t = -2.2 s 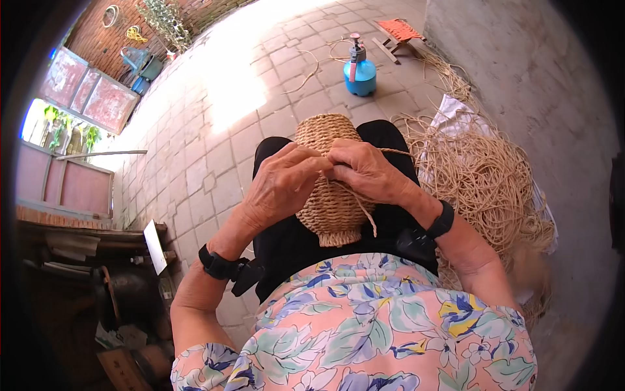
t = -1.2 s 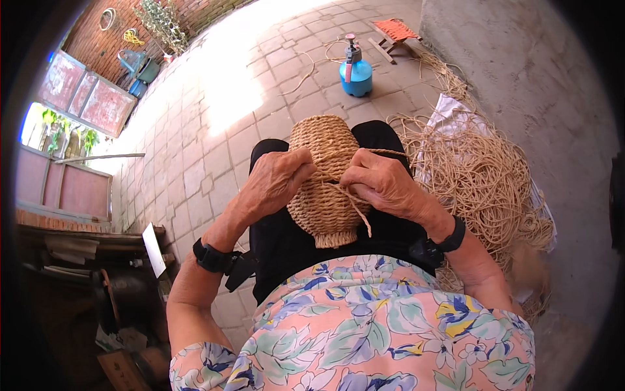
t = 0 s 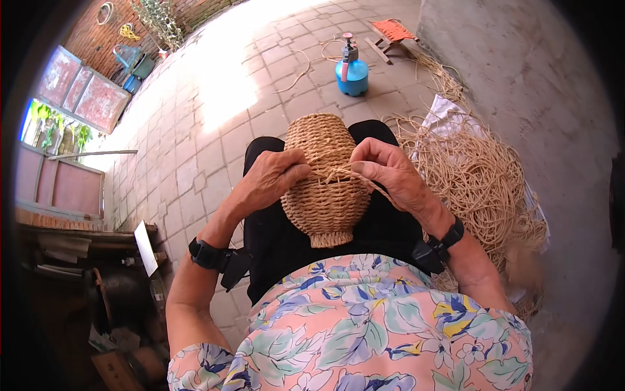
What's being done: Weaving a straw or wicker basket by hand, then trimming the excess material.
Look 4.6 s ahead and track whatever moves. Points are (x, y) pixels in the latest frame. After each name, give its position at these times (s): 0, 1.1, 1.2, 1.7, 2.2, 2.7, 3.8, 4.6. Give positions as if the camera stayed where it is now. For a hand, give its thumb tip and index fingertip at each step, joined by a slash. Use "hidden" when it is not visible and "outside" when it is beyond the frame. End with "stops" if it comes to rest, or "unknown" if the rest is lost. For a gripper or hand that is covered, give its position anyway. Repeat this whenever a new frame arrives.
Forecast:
twisted straw weaving strands: (342, 173) (343, 198) (343, 199) (341, 191) (337, 194) (343, 190) (345, 194) (328, 192)
left hand: (309, 168)/(298, 174) (293, 185)/(286, 193) (293, 185)/(287, 193) (293, 182)/(288, 189) (318, 210)/(313, 202) (330, 203)/(335, 193) (258, 181)/(263, 178) (290, 205)/(297, 185)
right hand: (356, 163)/(353, 166) (371, 205)/(370, 199) (371, 202)/(370, 196) (372, 184)/(372, 180) (362, 180)/(359, 173) (353, 193)/(350, 183) (396, 121)/(407, 128) (318, 195)/(315, 190)

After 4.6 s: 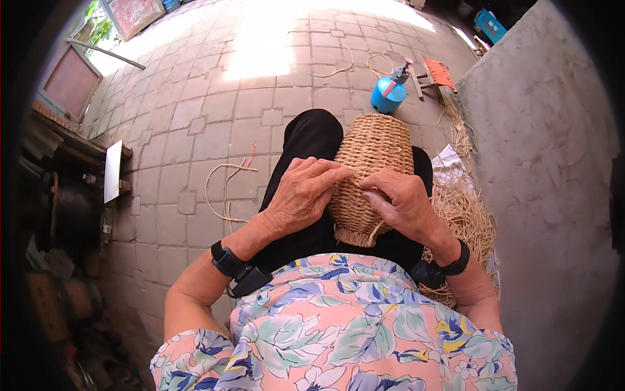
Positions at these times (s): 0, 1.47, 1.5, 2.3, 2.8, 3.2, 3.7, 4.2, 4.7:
twisted straw weaving strands: (367, 192) (357, 175) (358, 175) (353, 171) (374, 187) (362, 171) (360, 173) (370, 164) (371, 173)
left hand: (328, 188)/(348, 173) (335, 181)/(350, 170) (336, 179)/(350, 166) (337, 178)/(343, 158) (341, 182)/(350, 150) (352, 182)/(358, 146) (345, 183)/(349, 148) (356, 166)/(356, 152) (329, 139)/(327, 129)
right hand: (368, 191)/(369, 185) (366, 174)/(369, 168) (365, 174)/(368, 168) (356, 173)/(358, 165) (384, 190)/(386, 187) (374, 180)/(374, 175) (363, 179)/(365, 172) (385, 186)/(391, 177) (385, 174)/(391, 176)

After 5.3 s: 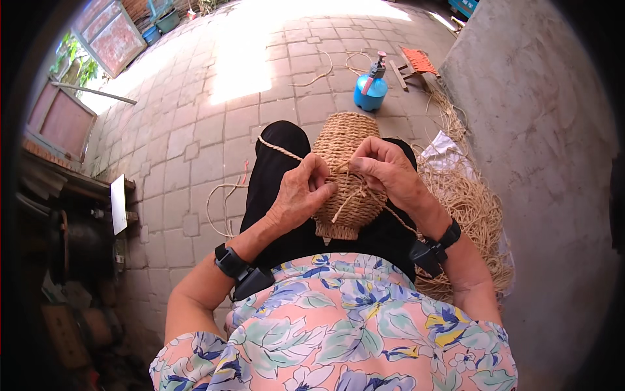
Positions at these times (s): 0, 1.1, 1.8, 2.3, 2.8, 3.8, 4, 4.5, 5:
left hand: (333, 188)/(321, 179) (327, 144)/(337, 141) (339, 171)/(339, 169) (338, 179)/(351, 171) (330, 174)/(345, 146) (342, 172)/(337, 146) (320, 159)/(314, 134) (326, 190)/(314, 174) (332, 194)/(315, 179)
right hand: (353, 171)/(356, 167) (368, 181)/(357, 169) (361, 204)/(352, 183) (362, 201)/(357, 183) (360, 183)/(362, 178) (356, 178)/(356, 171) (364, 175)/(369, 169) (382, 172)/(387, 171) (396, 158)/(393, 155)

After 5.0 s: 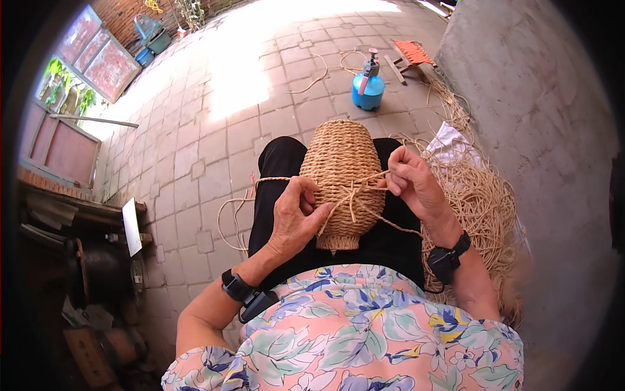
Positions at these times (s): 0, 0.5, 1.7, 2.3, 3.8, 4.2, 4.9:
twisted straw weaving strands: (353, 191) (350, 189) (345, 192) (341, 188) (365, 181) (363, 187) (349, 173)
left hand: (331, 206)/(312, 193) (331, 206)/(315, 196) (319, 225)/(306, 224) (325, 199)/(327, 186) (302, 163)/(295, 161) (319, 187)/(331, 178) (333, 183)/(333, 174)
right hand: (391, 164)/(388, 161) (398, 164)/(403, 165) (386, 182)/(392, 180) (363, 186)/(361, 178) (400, 185)/(406, 179) (354, 214)/(364, 204) (351, 169)/(355, 168)

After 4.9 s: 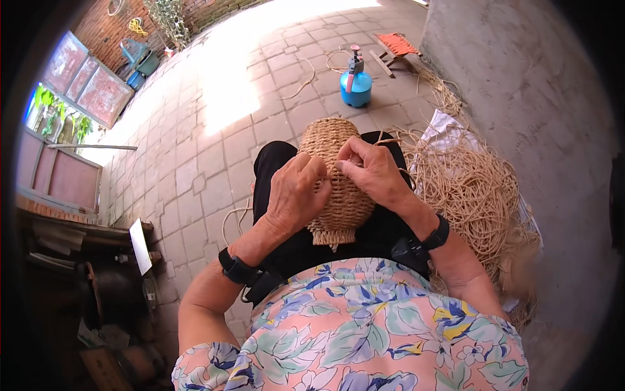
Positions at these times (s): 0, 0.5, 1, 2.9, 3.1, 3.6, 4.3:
left hand: (324, 180)/(322, 172) (326, 178)/(325, 173) (323, 179)/(315, 175) (325, 181)/(317, 172) (323, 169)/(316, 159) (326, 172)/(322, 169) (292, 189)/(301, 183)
right hand: (340, 165)/(344, 163) (342, 170)/(346, 168) (335, 180)/(334, 177) (344, 179)/(349, 171) (345, 176)/(351, 170) (345, 177)/(350, 172) (351, 178)/(356, 175)

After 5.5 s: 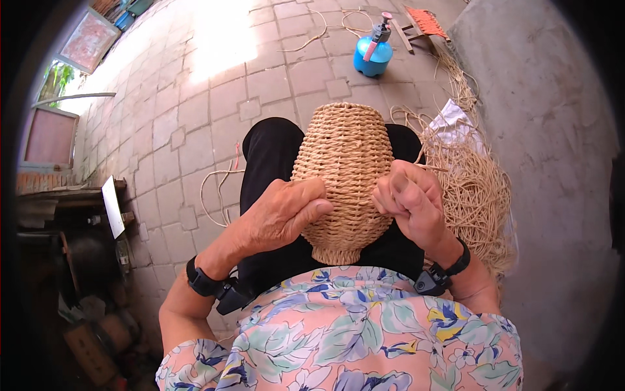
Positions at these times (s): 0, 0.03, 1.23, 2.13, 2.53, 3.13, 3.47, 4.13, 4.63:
twisted straw weaving strands: (371, 198) (371, 198) (381, 196) (382, 200) (348, 195) (354, 197) (320, 206) (347, 201) (340, 202)
left hand: (329, 203)/(314, 209) (330, 206)/(313, 210) (328, 204)/(312, 205) (331, 210)/(314, 209) (301, 199)/(293, 205) (308, 201)/(298, 203) (313, 206)/(301, 204) (324, 217)/(333, 201) (323, 217)/(333, 202)
right hand: (400, 177)/(401, 202) (400, 179)/(401, 203) (356, 265)/(372, 262) (443, 198)/(458, 196) (355, 204)/(352, 192) (367, 198)/(361, 191) (330, 215)/(321, 206) (360, 204)/(354, 199) (349, 208)/(346, 198)

